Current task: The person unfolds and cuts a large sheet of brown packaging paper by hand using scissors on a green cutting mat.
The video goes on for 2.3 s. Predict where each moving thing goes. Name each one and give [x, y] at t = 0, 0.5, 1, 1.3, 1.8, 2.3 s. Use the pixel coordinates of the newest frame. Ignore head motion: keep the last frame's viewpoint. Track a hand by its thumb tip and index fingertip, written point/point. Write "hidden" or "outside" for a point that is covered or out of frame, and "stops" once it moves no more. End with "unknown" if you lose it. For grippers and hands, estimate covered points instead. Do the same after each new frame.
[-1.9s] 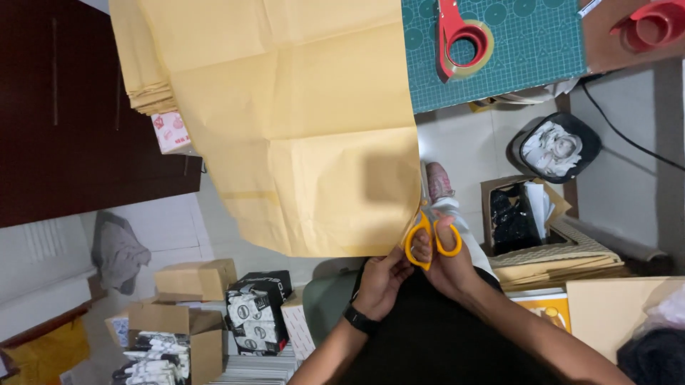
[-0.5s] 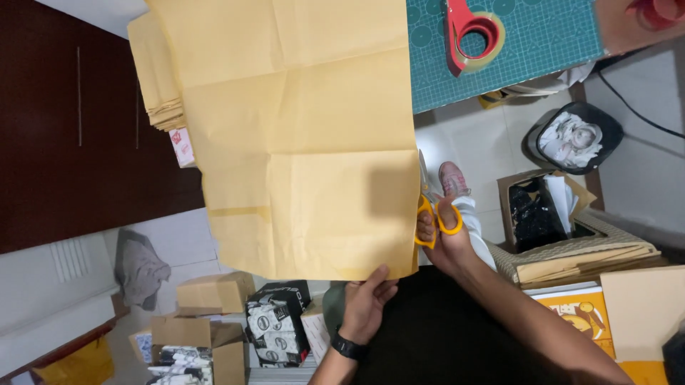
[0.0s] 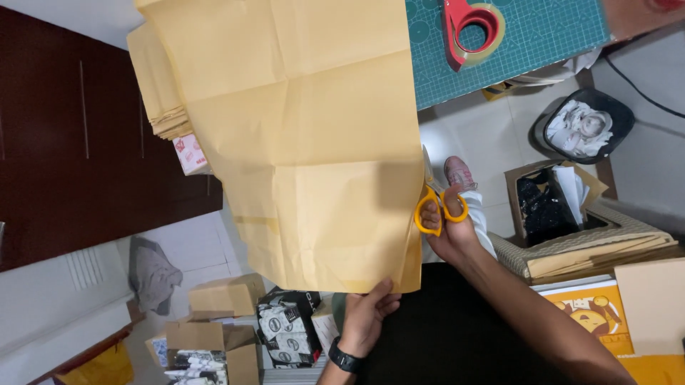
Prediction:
large brown paper sheet: [300, 139] [290, 117] [288, 114] [290, 120] [288, 126] [286, 127]
yellow-handled scissors: [437, 197] [431, 186] [428, 171] [425, 165] [417, 154] [412, 154]
left hand: [389, 282]/[389, 279] [375, 291]/[368, 283] [367, 294]/[362, 289] [363, 299]/[360, 295] [355, 307]/[353, 300] [348, 313]/[348, 306]
right hand: [458, 184]/[435, 207] [449, 173]/[422, 190] [443, 158]/[424, 184] [444, 151]/[422, 178] [433, 140]/[413, 153] [428, 143]/[409, 157]

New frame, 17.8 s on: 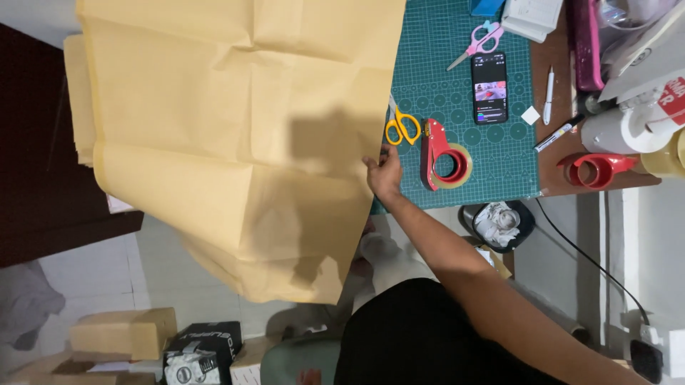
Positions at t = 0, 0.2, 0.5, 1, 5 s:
large brown paper sheet: [241, 128] [255, 130] [264, 121] [262, 79] [283, 114]
right hand: [364, 159]/[377, 147] [376, 155]/[389, 144] [389, 149]/[399, 137] [388, 148]/[381, 145] [399, 119]/[410, 120]

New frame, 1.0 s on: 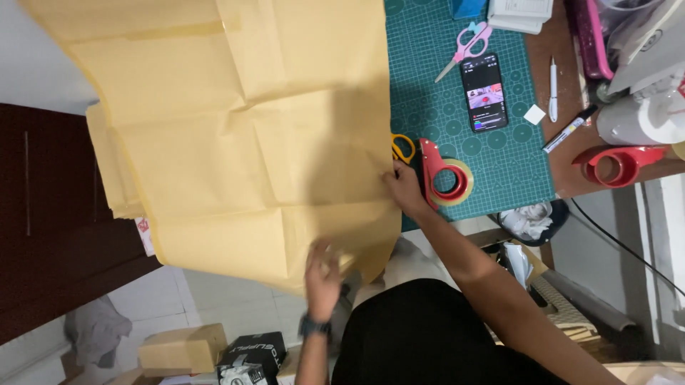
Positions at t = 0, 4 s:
large brown paper sheet: [252, 128] [283, 145]
left hand: [334, 257]/[329, 242] outside
right hand: [383, 173]/[377, 169] [395, 136]/[405, 136]

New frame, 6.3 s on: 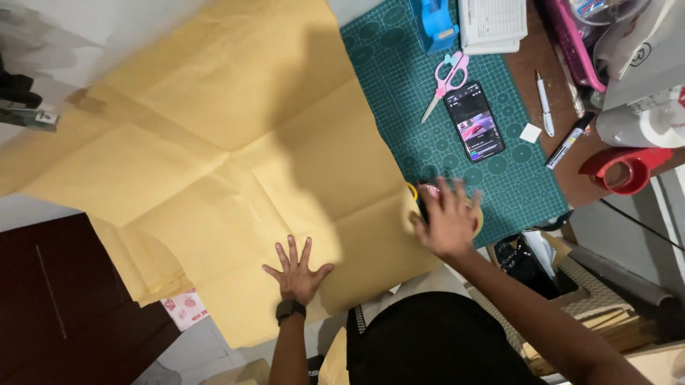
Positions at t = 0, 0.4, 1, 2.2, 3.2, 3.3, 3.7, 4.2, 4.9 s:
large brown paper sheet: [241, 160] [233, 161] [235, 164] [265, 144] [285, 160] [281, 158] [273, 157] [260, 143] [271, 140]
yellow-handled scissors: [412, 192] [412, 192] [413, 181] [540, 130] stops
red dispenser with clear tape: [441, 203] [477, 188] [488, 195] stops
left hand: [332, 264]/[309, 240] [328, 267]/[305, 242] [326, 269]/[304, 245] [356, 242]/[334, 216] [306, 263]/[287, 251] [305, 261]/[284, 249] [292, 249]/[272, 236] [292, 246]/[272, 234] [273, 157]/[256, 147]
right hand: [414, 214]/[420, 185] [457, 203]/[473, 170] [435, 190]/[438, 179] [394, 175]/[390, 150] [387, 216]/[387, 187] [383, 210]/[382, 180] [374, 199]/[376, 170] [342, 169]/[338, 140] [317, 127]/[319, 104]

